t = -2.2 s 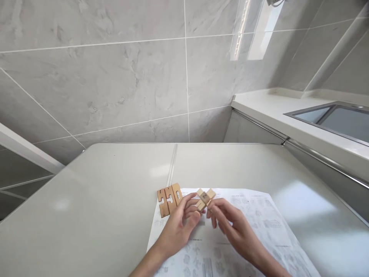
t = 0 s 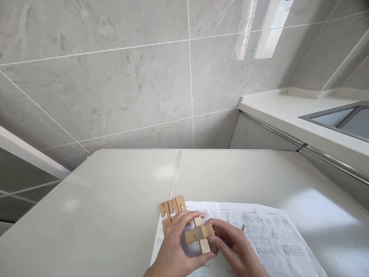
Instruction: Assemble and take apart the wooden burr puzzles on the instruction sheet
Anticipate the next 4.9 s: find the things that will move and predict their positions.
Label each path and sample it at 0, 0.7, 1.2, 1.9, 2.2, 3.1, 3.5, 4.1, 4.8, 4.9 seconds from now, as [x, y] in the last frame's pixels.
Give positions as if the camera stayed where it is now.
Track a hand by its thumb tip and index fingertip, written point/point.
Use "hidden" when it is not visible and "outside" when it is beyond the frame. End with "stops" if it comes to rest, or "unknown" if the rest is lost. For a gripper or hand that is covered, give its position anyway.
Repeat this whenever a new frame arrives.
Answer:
light wooden block burr puzzle: [199, 234] [201, 228] [200, 227] [204, 230] [204, 231] [206, 235] [205, 231] [207, 229] [203, 231] [203, 229]
left hand: [211, 256]/[204, 217] [205, 242]/[203, 215] [199, 235]/[202, 223] [203, 236]/[206, 231] [203, 237]/[208, 233] [201, 235]/[209, 239] [200, 231]/[205, 230] [206, 237]/[205, 233] [210, 243]/[200, 214] [209, 243]/[200, 216]
right hand: [208, 234]/[204, 236] [210, 231]/[204, 228] [210, 230]/[204, 227] [209, 233]/[205, 235] [209, 235]/[205, 239] [207, 244]/[208, 249] [207, 242]/[206, 244] [214, 245]/[207, 241] [211, 239]/[207, 236] [210, 237]/[206, 234]

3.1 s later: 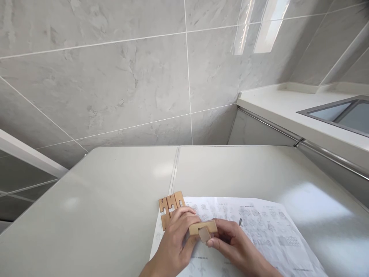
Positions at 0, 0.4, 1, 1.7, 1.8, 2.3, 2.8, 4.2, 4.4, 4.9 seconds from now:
light wooden block burr puzzle: [204, 229] [202, 225] [204, 223] [200, 225] [200, 224] [197, 225] [199, 228] [207, 235] [208, 236] [160, 239]
left hand: [198, 229]/[206, 233] [197, 226]/[202, 224] [203, 231]/[202, 227] [207, 237]/[197, 209] [206, 237]/[197, 211] [206, 244]/[199, 219] [208, 245]/[201, 225] [213, 248]/[210, 219] [217, 250]/[213, 220] [165, 243]/[157, 220]
right hand: [204, 238]/[205, 242] [204, 236]/[203, 237] [210, 238]/[204, 235] [208, 233]/[204, 230] [207, 231]/[203, 228] [201, 222]/[201, 223] [202, 223]/[206, 227] [224, 244]/[213, 239] [227, 247]/[206, 242] [242, 258]/[226, 240]

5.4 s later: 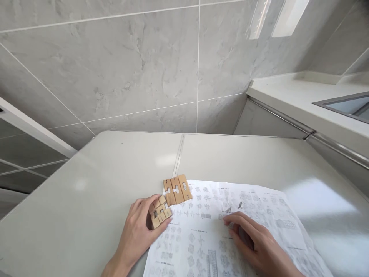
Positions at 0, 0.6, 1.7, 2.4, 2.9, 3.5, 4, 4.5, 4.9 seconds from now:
flat wooden piece with side notch: [170, 192] [170, 192] [170, 192] [170, 192] [171, 195] [182, 196] [180, 196] [197, 193] [198, 199]
flat wooden piece with side notch: [177, 190] [177, 190] [177, 190] [177, 190] [179, 190] [193, 187] [193, 186] [211, 186] [213, 190]
flat wooden piece with oval slot: [185, 187] [185, 187] [185, 187] [185, 187] [186, 186] [199, 188] [200, 190] [217, 190] [217, 191]
left hand: [166, 217]/[159, 197] [150, 189]/[148, 182] [148, 182]/[147, 190] [160, 189]/[161, 188] [178, 204]/[187, 185] [191, 198]/[198, 184] [177, 185]/[182, 182] [202, 202]/[202, 184] [209, 216]/[212, 178]

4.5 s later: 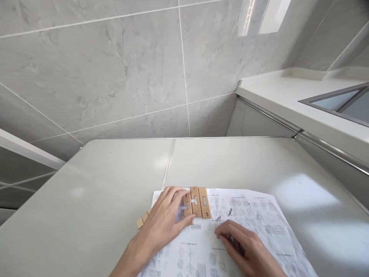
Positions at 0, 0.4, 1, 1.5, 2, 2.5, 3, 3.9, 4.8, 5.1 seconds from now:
flat wooden piece with side notch: [187, 205] [188, 211] [203, 217] [194, 213] [195, 211] [212, 217] [221, 228] [223, 231] [219, 228] [221, 227]
flat wooden piece with side notch: [195, 202] [198, 207] [214, 220] [208, 214] stops
flat wooden piece with oval slot: [205, 202] [205, 202] [219, 202] [222, 208] [230, 214] [239, 212] [235, 218] [237, 221] [228, 217] [230, 214]
left hand: [191, 215]/[191, 196] [199, 229]/[201, 189] [216, 242]/[213, 197] [197, 228]/[198, 204] [190, 217]/[188, 226] [211, 223]/[205, 239] [223, 235]/[214, 249] [223, 237]/[213, 250] [221, 231]/[216, 246] [220, 230]/[215, 246]
right hand: [222, 236]/[217, 242] [222, 236]/[217, 243] [228, 233]/[216, 218] [228, 227]/[222, 217] [230, 223]/[231, 210] [237, 220]/[234, 224] [232, 230]/[223, 209] [240, 232]/[229, 205] stops

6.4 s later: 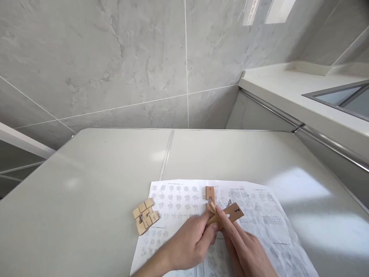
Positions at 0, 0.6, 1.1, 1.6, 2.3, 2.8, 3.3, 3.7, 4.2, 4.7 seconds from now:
flat wooden piece with side notch: [226, 217] [224, 212] [222, 211] [222, 207] [192, 193] [185, 187] [190, 188] [201, 196] [203, 208] [204, 213]
flat wooden piece with side notch: [210, 198] [210, 198] [210, 198] [210, 198] [210, 198] [210, 198] [208, 208] [224, 191] [217, 205] [210, 216]
flat wooden piece with oval slot: [216, 212] [214, 212] [213, 211] [214, 211] [185, 199] [183, 193] [189, 194] [197, 201] [204, 208] hidden
left hand: [219, 221]/[220, 235] [219, 217]/[223, 229] [217, 217]/[220, 228] [218, 218]/[222, 227] [189, 202]/[193, 213] [182, 194]/[184, 208] [189, 195]/[191, 208] [194, 201]/[197, 213] [198, 210]/[202, 222] [201, 215]/[205, 225]
right hand: [231, 235]/[217, 207] [229, 233]/[219, 210] [230, 234]/[220, 212] [227, 228]/[217, 210] [197, 210]/[183, 196] [218, 198]/[211, 200] [219, 221]/[200, 192] [230, 191]/[221, 185] [229, 213]/[211, 200] [222, 222]/[201, 209]

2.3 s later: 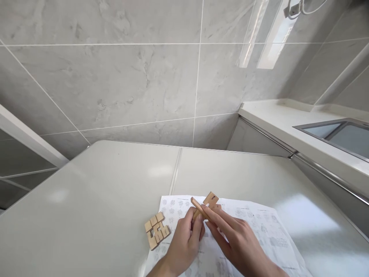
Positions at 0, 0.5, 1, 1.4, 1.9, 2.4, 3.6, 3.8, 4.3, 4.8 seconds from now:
flat wooden piece with side notch: [206, 205] [199, 199] [204, 201] [213, 210] [215, 222] [216, 228] [220, 230] [220, 230] [221, 232] [221, 229]
flat wooden piece with side notch: [218, 208] [218, 208] [220, 223] [236, 205] [233, 212] [227, 223] [228, 229] [228, 231] [231, 235] [234, 231]
flat wooden piece with oval slot: [201, 210] [198, 206] [204, 206] [210, 214] [216, 222] hidden hidden hidden hidden hidden
left hand: [204, 213]/[207, 226] [197, 205]/[198, 221] [204, 206]/[205, 221] [207, 213]/[209, 227] [211, 223]/[215, 236] [214, 229]/[218, 240] [216, 232]/[220, 241] [216, 232]/[222, 239] [217, 233]/[222, 240] [215, 230]/[223, 234]
right hand: [212, 222]/[199, 206] [229, 212]/[223, 215] [230, 238]/[211, 207] [240, 206]/[231, 200] [242, 224]/[226, 210] [236, 233]/[217, 219] [242, 241]/[222, 228] [243, 245]/[221, 228] [240, 243]/[234, 234] [242, 239]/[237, 231]

